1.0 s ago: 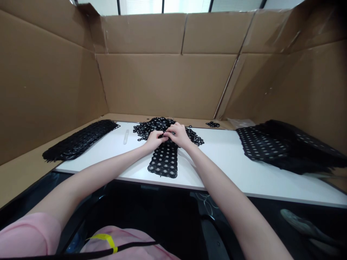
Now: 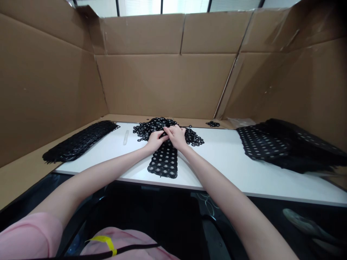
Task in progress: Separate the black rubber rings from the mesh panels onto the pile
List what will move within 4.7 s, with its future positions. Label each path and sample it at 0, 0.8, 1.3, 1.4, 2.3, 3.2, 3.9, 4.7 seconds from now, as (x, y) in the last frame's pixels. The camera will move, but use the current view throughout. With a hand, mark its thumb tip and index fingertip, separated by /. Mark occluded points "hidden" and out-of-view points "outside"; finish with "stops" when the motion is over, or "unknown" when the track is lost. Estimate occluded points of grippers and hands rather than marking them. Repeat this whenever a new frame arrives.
left hand: (171, 136)/(165, 140) (170, 142)/(168, 140) (169, 135)/(163, 136) (167, 132)/(162, 133) (170, 139)/(169, 139) (171, 145)/(168, 142) (171, 137)/(168, 135) (172, 138)/(160, 140)
right hand: (164, 126)/(167, 137) (180, 120)/(177, 126) (178, 121)/(174, 122) (177, 119)/(174, 119) (165, 132)/(165, 136) (182, 121)/(178, 124) (171, 124)/(173, 129) (164, 131)/(162, 133)

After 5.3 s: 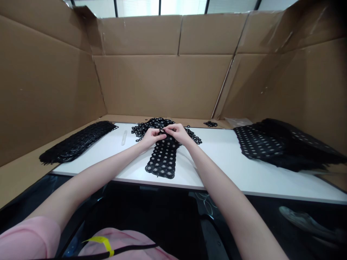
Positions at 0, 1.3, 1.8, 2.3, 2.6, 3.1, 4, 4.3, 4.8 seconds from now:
right hand: (165, 130)/(162, 132) (171, 127)/(168, 125) (170, 131)/(165, 132) (162, 133)/(161, 130) (163, 131)/(162, 133) (165, 131)/(163, 134) (169, 122)/(167, 125) (170, 121)/(169, 122) (164, 128)/(163, 125)

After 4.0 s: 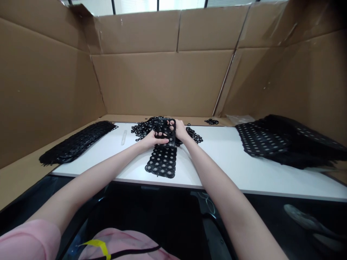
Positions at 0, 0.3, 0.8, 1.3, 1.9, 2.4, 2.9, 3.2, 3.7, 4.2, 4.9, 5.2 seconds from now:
left hand: (169, 142)/(167, 138) (168, 137)/(167, 135) (166, 135)/(163, 135) (167, 138)/(160, 141) (166, 144)/(166, 142) (169, 146)/(164, 142) (165, 135)/(164, 134) (168, 139)/(166, 136) (168, 139)/(167, 137) (168, 140)/(163, 137) (168, 139)/(167, 134) (166, 138)/(164, 138)
right hand: (168, 121)/(167, 124) (169, 120)/(168, 121) (164, 127)/(162, 124) (160, 133)/(161, 133) (177, 120)/(172, 124) (172, 122)/(170, 123) (164, 135)/(165, 131) (165, 134)/(164, 132) (165, 131)/(164, 135) (169, 126)/(165, 130) (165, 127)/(163, 127) (167, 126)/(167, 127)

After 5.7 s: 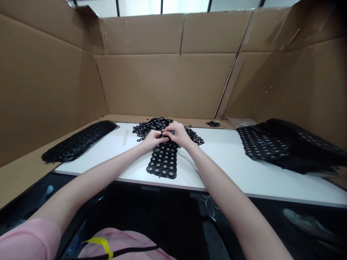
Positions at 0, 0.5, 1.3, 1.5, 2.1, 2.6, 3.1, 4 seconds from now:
left hand: (170, 140)/(161, 142) (169, 139)/(167, 140) (163, 135)/(163, 135) (161, 132)/(155, 136) (168, 144)/(168, 141) (168, 145)/(167, 142) (167, 147)/(169, 143) (168, 141)/(165, 141)
right hand: (163, 132)/(162, 134) (170, 125)/(166, 129) (181, 121)/(177, 122) (182, 117)/(179, 118) (167, 135)/(165, 135) (167, 132)/(166, 135) (178, 123)/(174, 122) (163, 133)/(161, 130)

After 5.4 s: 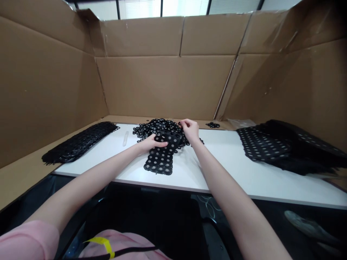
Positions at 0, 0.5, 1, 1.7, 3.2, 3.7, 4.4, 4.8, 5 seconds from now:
left hand: (168, 145)/(168, 142) (166, 142)/(166, 138) (165, 141)/(165, 136) (165, 142)/(164, 138) (165, 141)/(164, 137) (165, 143)/(164, 138) (165, 140)/(163, 136) (165, 139)/(164, 139) (166, 138)/(166, 138)
right hand: (178, 122)/(175, 124) (176, 124)/(173, 126) (163, 136)/(162, 131) (165, 134)/(160, 134) (164, 134)/(164, 134) (183, 122)/(182, 123) (166, 130)/(166, 129) (171, 128)/(171, 124) (163, 132)/(162, 130)

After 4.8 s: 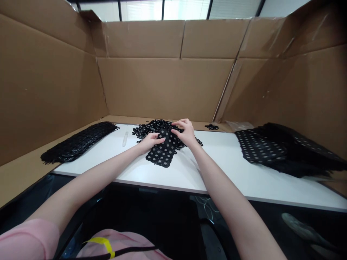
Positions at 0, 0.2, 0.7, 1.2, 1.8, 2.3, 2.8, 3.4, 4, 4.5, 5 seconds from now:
left hand: (166, 140)/(164, 140) (166, 139)/(166, 139) (169, 139)/(158, 143) (169, 140)/(160, 144) (170, 148)/(169, 145) (168, 142)/(167, 141) (166, 141)/(165, 138) (167, 142)/(167, 139) (167, 139)/(166, 137) stops
right hand: (171, 129)/(171, 125) (163, 133)/(162, 131) (163, 133)/(162, 135) (165, 132)/(163, 136) (169, 127)/(167, 131) (174, 128)/(171, 128) (164, 134)/(163, 133) (168, 132)/(165, 135) (167, 132)/(166, 135) (169, 129)/(167, 133) (167, 133)/(169, 137)

